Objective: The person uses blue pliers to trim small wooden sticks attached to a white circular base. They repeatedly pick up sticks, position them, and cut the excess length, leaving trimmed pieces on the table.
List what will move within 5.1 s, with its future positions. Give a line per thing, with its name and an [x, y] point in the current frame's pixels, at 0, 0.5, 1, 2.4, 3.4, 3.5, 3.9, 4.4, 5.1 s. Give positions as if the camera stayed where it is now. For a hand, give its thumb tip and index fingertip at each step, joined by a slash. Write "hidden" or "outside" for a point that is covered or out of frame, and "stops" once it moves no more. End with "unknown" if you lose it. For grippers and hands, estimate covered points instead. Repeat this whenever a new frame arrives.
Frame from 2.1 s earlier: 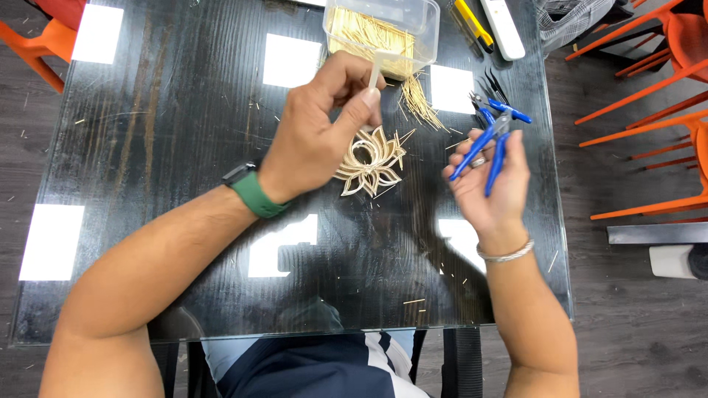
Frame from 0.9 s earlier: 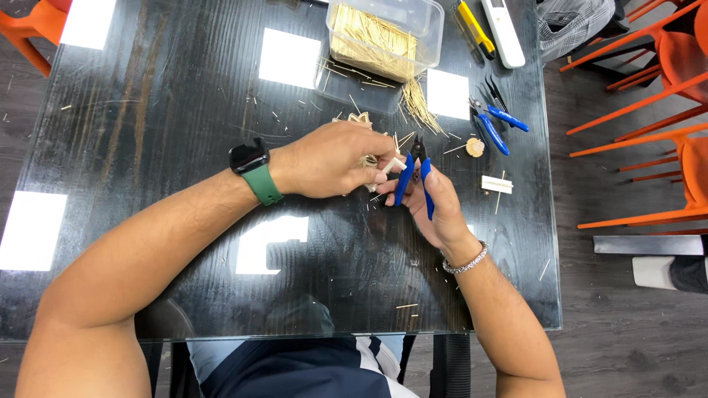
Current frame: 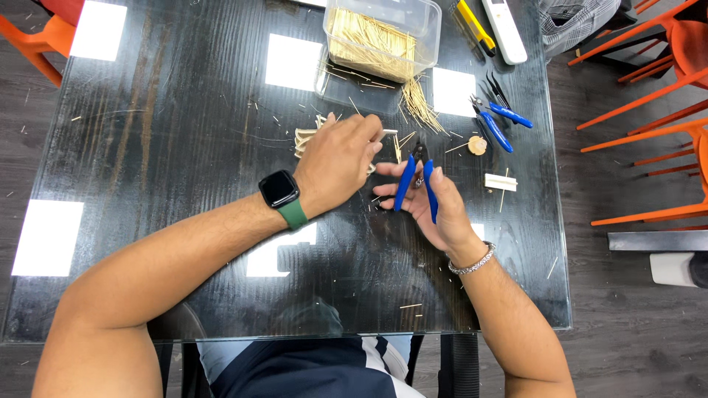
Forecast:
blue-handled cutting pliers: [417, 175] [431, 164] [439, 163] [421, 165] [420, 163] [423, 162] [416, 165] stops
small V-shaped wooden stick piece: [386, 133] [396, 148] [400, 153] [399, 141] stops
flower-shaped wooden stick craft: [334, 148] [342, 161] [356, 158] [341, 133] stops
left hand: [379, 146]/[375, 145] [390, 164]/[383, 163] [391, 162]/[393, 155] [386, 147]/[387, 149] stops
right hand: [441, 167]/[392, 170] [444, 161]/[409, 164] [462, 157]/[416, 160] [411, 174]/[423, 148] [410, 168]/[425, 148] [416, 168]/[429, 149] [405, 170]/[420, 150] stops

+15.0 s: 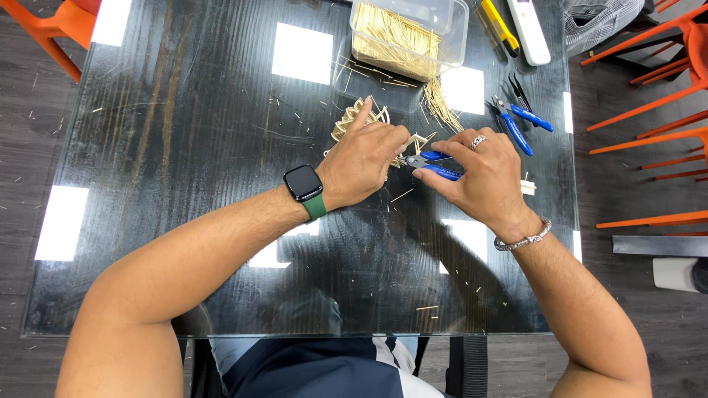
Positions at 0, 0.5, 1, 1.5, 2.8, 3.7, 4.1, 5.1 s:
flower-shaped wooden stick craft: [365, 135] [365, 136] [371, 148] stops

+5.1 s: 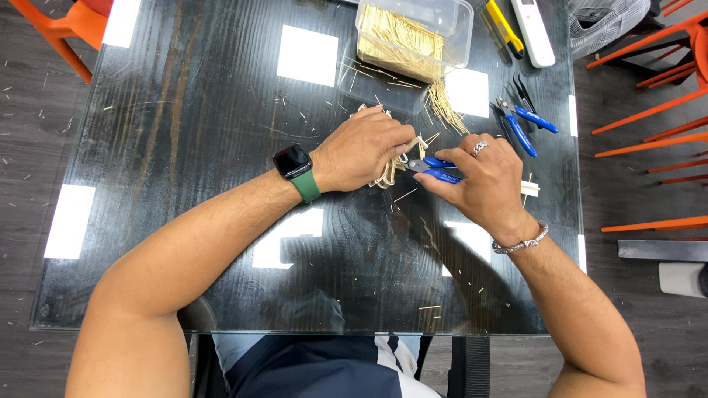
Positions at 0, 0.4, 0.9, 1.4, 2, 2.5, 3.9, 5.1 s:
blue-handled cutting pliers: [431, 168] [434, 166] [437, 168] [434, 169] [432, 176] [430, 174] [428, 174] [459, 183]
small V-shaped wooden stick piece: [417, 140] [416, 138] [419, 139] [420, 138] [413, 146] [413, 147] [409, 151] [416, 195]
left hand: [406, 146]/[407, 147] [405, 146]/[409, 143] [407, 145]/[411, 145] [408, 145]/[411, 141] [404, 150]/[401, 153] [403, 153]/[403, 155] [401, 158]/[400, 158] [411, 178]/[415, 188]
right hand: [423, 173]/[441, 157] [423, 173]/[439, 152] [427, 172]/[441, 153] [423, 174]/[438, 154] [422, 182]/[434, 162] [420, 181]/[433, 160] [417, 180]/[430, 161] [431, 192]/[433, 184]

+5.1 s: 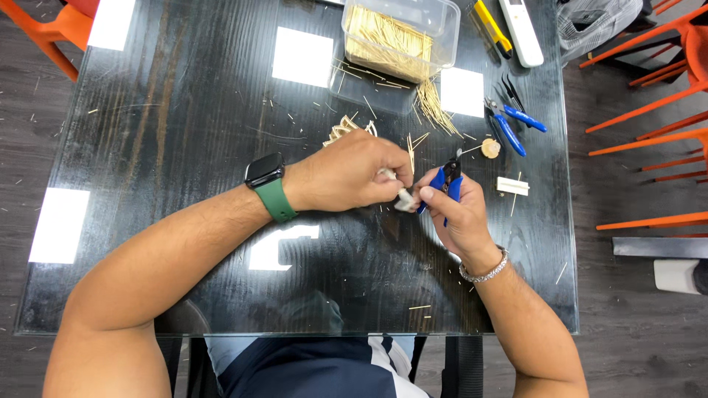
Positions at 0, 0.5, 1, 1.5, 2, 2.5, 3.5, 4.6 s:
blue-handled cutting pliers: [447, 182] [443, 182] [446, 186] [444, 193] [435, 205] [419, 198] [439, 184] [418, 179]
small V-shaped wooden stick piece: [403, 195] [409, 192] [413, 162] [398, 147] [397, 145] [400, 150] [398, 149] [407, 142]
left hand: [397, 178]/[401, 187] [402, 175]/[408, 181] [414, 150]/[422, 139] [404, 152]/[393, 151] [402, 151]/[392, 152] [400, 158]/[395, 157] [398, 157]/[398, 154] [403, 153]/[403, 150]
right hand: [420, 191]/[422, 183] [415, 196]/[418, 183] [416, 187]/[429, 178] [422, 181]/[431, 179] [414, 191]/[421, 186] [399, 207]/[410, 181] [422, 187]/[434, 169] [407, 184]/[424, 162]

